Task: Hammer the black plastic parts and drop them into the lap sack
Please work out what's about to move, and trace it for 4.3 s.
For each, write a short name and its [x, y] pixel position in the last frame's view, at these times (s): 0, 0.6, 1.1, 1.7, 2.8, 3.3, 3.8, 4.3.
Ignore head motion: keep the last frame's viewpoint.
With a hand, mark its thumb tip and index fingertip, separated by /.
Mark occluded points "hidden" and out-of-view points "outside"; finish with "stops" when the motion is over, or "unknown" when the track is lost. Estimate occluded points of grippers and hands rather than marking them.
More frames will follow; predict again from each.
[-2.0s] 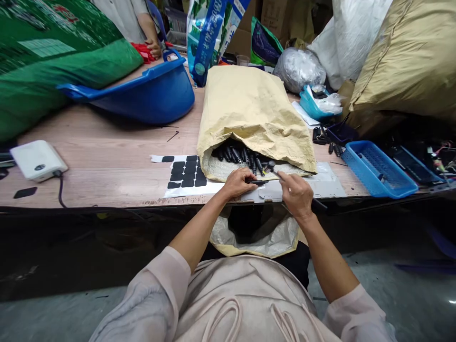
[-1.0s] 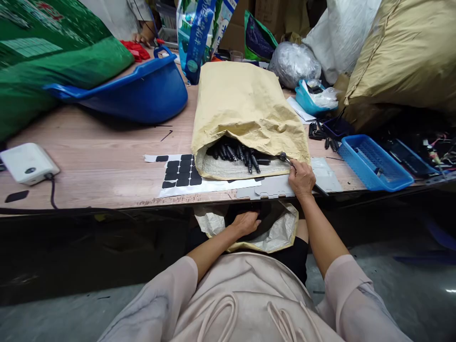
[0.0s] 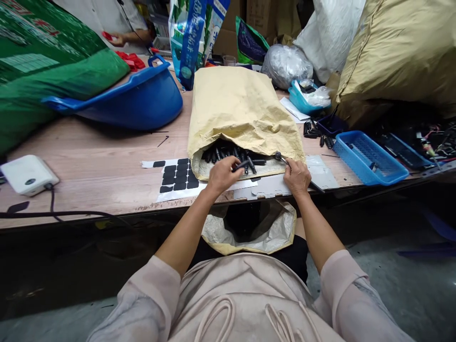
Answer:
small hammer with black grip: [298, 172] [302, 170] [282, 188] [296, 175] stops
black plastic part: [241, 165] [251, 179] [250, 180] [252, 180] [262, 216] hidden hidden hidden
black plastic part: hidden hidden hidden hidden hidden hidden [253, 158] [252, 181]
left hand: [241, 169]/[239, 166] [251, 183]/[252, 179] [252, 182]/[253, 179] [252, 183]/[253, 179] [263, 219]/[264, 215] [266, 173]/[263, 173] [255, 163]/[250, 165] [252, 183]/[250, 182]
right hand: [288, 166]/[285, 159] [291, 164]/[287, 157] [274, 181]/[269, 174] [282, 170]/[278, 163] [286, 169]/[284, 164] stops

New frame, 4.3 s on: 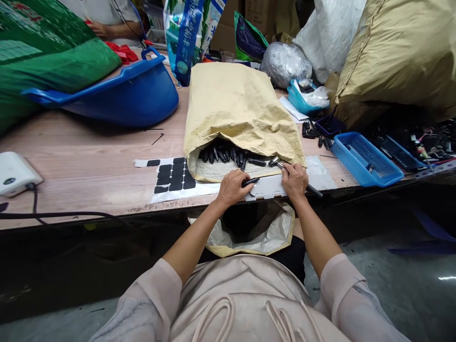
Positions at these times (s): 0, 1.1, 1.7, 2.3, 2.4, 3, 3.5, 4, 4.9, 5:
small hammer with black grip: [295, 178] [273, 192] [298, 175] [298, 176] [298, 176] [296, 176] [296, 176] [289, 179] [287, 177] [296, 175]
black plastic part: [257, 162] [257, 162] [257, 162] [257, 162] [257, 162] [261, 163] [254, 174] stops
left hand: [250, 184]/[249, 182] [250, 183]/[250, 182] [250, 183]/[250, 181] [253, 216]/[255, 211] [250, 216]/[253, 209] [260, 166]/[261, 164] [255, 176]/[255, 174] [252, 177]/[254, 174] [253, 177]/[254, 169] [253, 177]/[255, 173]
right hand: [284, 169]/[282, 165] [267, 185]/[259, 179] [288, 168]/[284, 163] [287, 168]/[284, 162] [287, 168]/[284, 162] [286, 168]/[284, 163] [286, 168]/[284, 163] [281, 169]/[275, 164] [278, 169]/[273, 165] [284, 165]/[280, 162]

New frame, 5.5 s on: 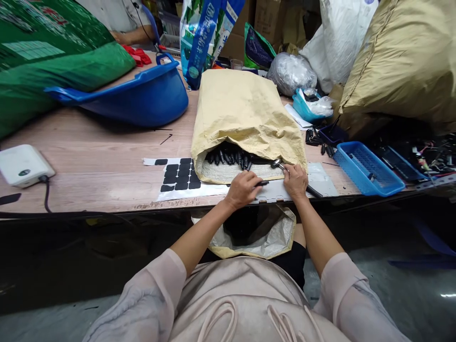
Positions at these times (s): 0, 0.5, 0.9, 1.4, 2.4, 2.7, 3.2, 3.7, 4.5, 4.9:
left hand: [261, 186]/[263, 183] [251, 220]/[255, 215] [255, 197]/[248, 203] [235, 180]/[230, 188] [234, 180]/[229, 188] [235, 179]/[229, 188] [235, 179]/[230, 187] [235, 178]/[231, 186] [236, 177]/[231, 182] [236, 177]/[231, 182]

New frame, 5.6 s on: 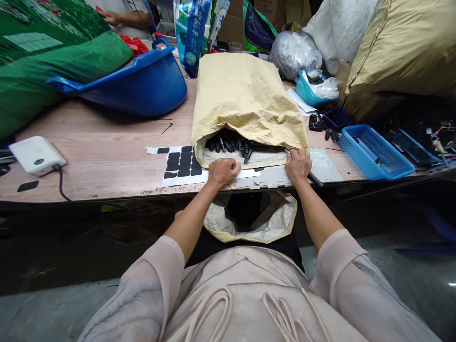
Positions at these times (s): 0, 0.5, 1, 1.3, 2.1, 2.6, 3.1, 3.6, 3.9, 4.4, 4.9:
small hammer with black grip: [299, 165] [299, 164] [301, 164] [301, 166] [302, 167] [302, 167] [305, 168] [303, 168] [304, 173] [285, 189] [282, 188]
black plastic part: [248, 156] [248, 156] [248, 156] [248, 156] [248, 156] [248, 156] [247, 157] [252, 167] [254, 171] [256, 176] [256, 174]
right hand: [289, 155]/[288, 154] [289, 156]/[289, 154] [290, 156]/[289, 153] [290, 170]/[289, 163] [297, 191]/[296, 196] [293, 204]/[292, 212] [303, 162]/[303, 160] [295, 160]/[293, 160] [299, 166]/[297, 170] [283, 186]/[276, 173] [280, 186]/[272, 172]

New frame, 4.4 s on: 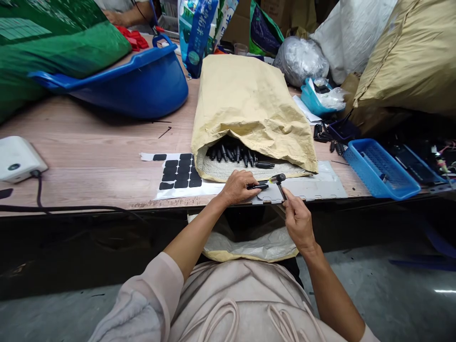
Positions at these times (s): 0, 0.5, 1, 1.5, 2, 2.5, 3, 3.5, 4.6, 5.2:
small hammer with black grip: [289, 204] [286, 203] [281, 206] [305, 188] [305, 180] [305, 180] [304, 180] [304, 180] [286, 200] [304, 175]
black plastic part: [258, 187] [258, 185] [257, 184] [259, 184] [260, 197] hidden hidden hidden hidden hidden
black plastic part: [265, 165] [265, 165] [265, 165] [265, 165] [265, 165] [265, 165] [265, 165] [264, 182] [259, 181] [264, 181]
left hand: [259, 190]/[257, 188] [259, 189]/[257, 187] [259, 188]/[257, 186] [258, 189]/[258, 186] [261, 201]/[261, 198] [247, 227]/[250, 220] [260, 169]/[262, 165] [258, 183]/[260, 181] stops
right hand: [288, 202]/[281, 187] [284, 203]/[277, 187] [278, 203]/[270, 188] [297, 184]/[291, 177] [298, 176]/[293, 170] [297, 176]/[293, 170] [296, 176]/[292, 171] [295, 176]/[292, 170] [282, 194]/[273, 183] [295, 171]/[291, 167]

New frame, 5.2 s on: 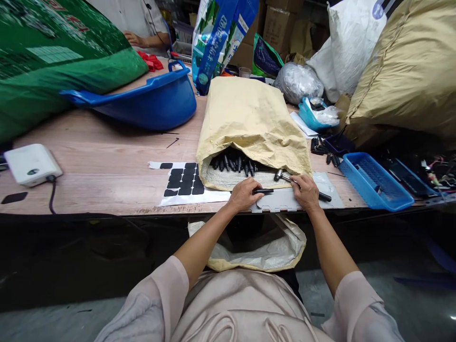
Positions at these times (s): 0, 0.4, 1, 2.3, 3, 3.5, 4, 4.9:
small hammer with black grip: [302, 186] [302, 187] [301, 186] [297, 198] [297, 195] [303, 187] stops
black plastic part: [263, 191] [262, 242] hidden hidden hidden hidden hidden hidden
black plastic part: hidden hidden [237, 164] [261, 192] [262, 192] [265, 196] hidden hidden
left hand: [261, 194]/[261, 190] [257, 244]/[259, 240] [243, 167]/[240, 163] [262, 194]/[264, 190] [262, 195]/[264, 191] [269, 201]/[269, 199] [250, 232]/[257, 227] [228, 162]/[224, 162]
right hand: [293, 182]/[289, 178] [292, 182]/[289, 178] [292, 182]/[288, 179] [290, 193]/[284, 185] [290, 189]/[285, 184] [293, 183]/[290, 180] stops

